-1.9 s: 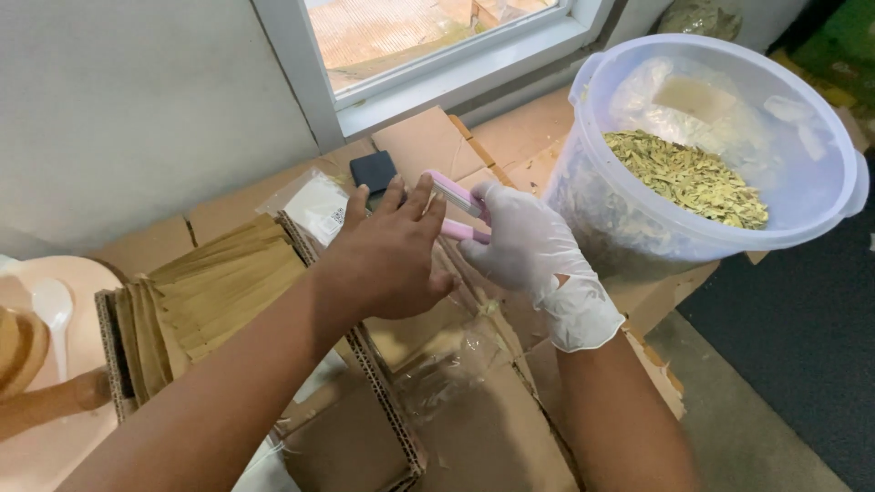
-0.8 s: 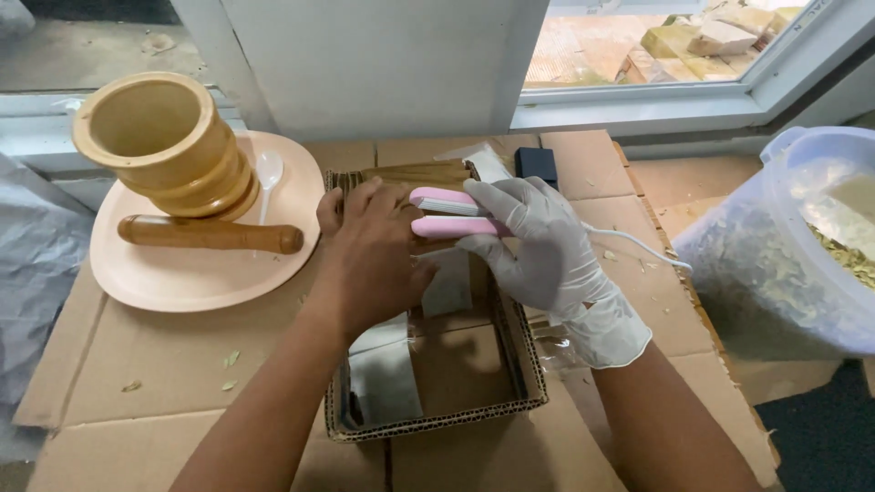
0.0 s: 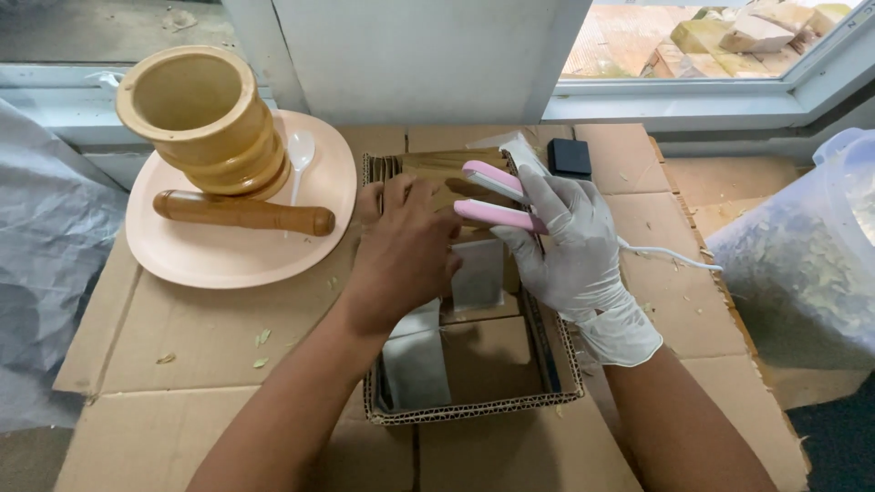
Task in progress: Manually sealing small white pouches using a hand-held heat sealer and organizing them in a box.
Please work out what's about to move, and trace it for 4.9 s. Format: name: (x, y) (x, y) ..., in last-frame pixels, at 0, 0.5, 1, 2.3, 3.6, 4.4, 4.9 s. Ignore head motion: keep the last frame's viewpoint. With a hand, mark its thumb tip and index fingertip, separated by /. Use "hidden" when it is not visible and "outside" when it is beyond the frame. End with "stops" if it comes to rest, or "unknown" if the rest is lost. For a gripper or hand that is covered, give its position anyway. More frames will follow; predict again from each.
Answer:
pink hand-held heat sealer: (514, 204) (511, 204) (510, 206) (505, 213) (512, 203) (526, 190) (525, 189)
small white pouch with string: (477, 275) (477, 275) (476, 256) (477, 282) (479, 279) (487, 244) (470, 210)
left hand: (453, 263)/(450, 235) (451, 250)/(445, 242) (454, 227)/(449, 226) (449, 233)/(447, 214) (451, 269)/(439, 260) (465, 256)/(451, 248) (461, 229)/(460, 201)
right hand: (496, 226)/(524, 170) (495, 225)/(521, 169) (501, 223)/(519, 178) (498, 227)/(512, 195) (509, 216)/(529, 187) (520, 210)/(547, 172) (519, 209)/(547, 166)

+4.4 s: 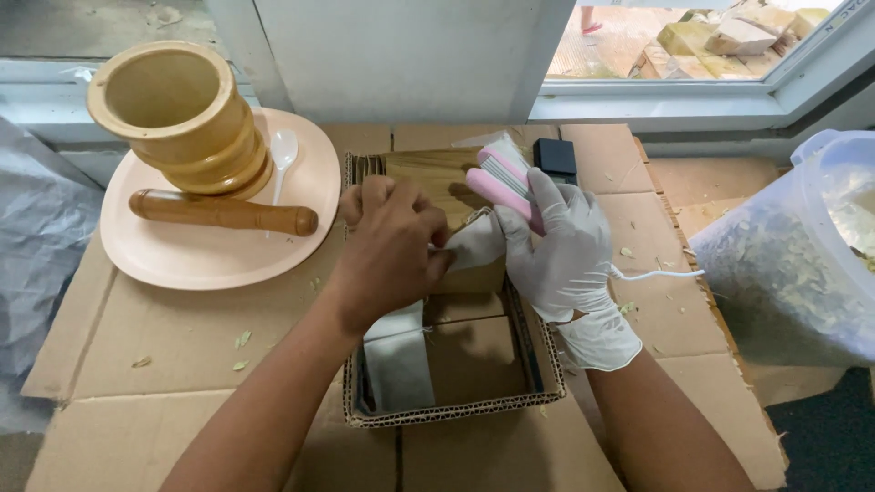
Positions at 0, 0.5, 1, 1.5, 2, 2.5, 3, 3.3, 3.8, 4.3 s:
pink hand-held heat sealer: (511, 190) (509, 189) (487, 201) (482, 205) (476, 216) (468, 223) stops
small white pouch with string: (473, 245) (455, 210) (453, 226) (450, 210) (455, 238) (451, 246) stops
left hand: (450, 257)/(436, 249) (446, 229)/(445, 201) (442, 236)/(428, 230) (436, 233)/(423, 230) (445, 253)/(425, 214) (442, 243)/(431, 208) (447, 244)/(428, 213) (445, 240)/(428, 214) (452, 248)/(434, 204) (440, 243)/(435, 210)
right hand: (505, 210)/(532, 172) (504, 209)/(531, 166) (486, 228)/(504, 168) (479, 228)/(500, 172) (478, 233)/(488, 191) (472, 242)/(475, 198) stops

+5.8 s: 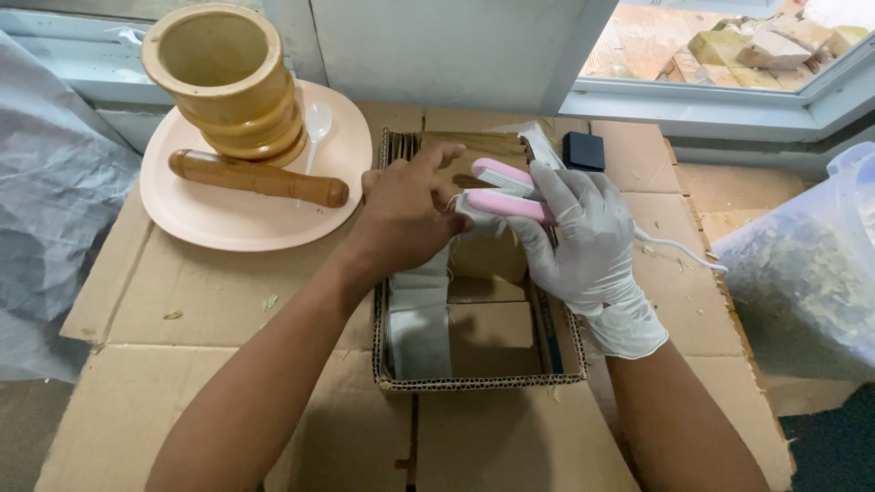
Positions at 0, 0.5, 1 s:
right hand: (513, 219)/(534, 167) (503, 229)/(513, 181) (504, 220)/(517, 179)

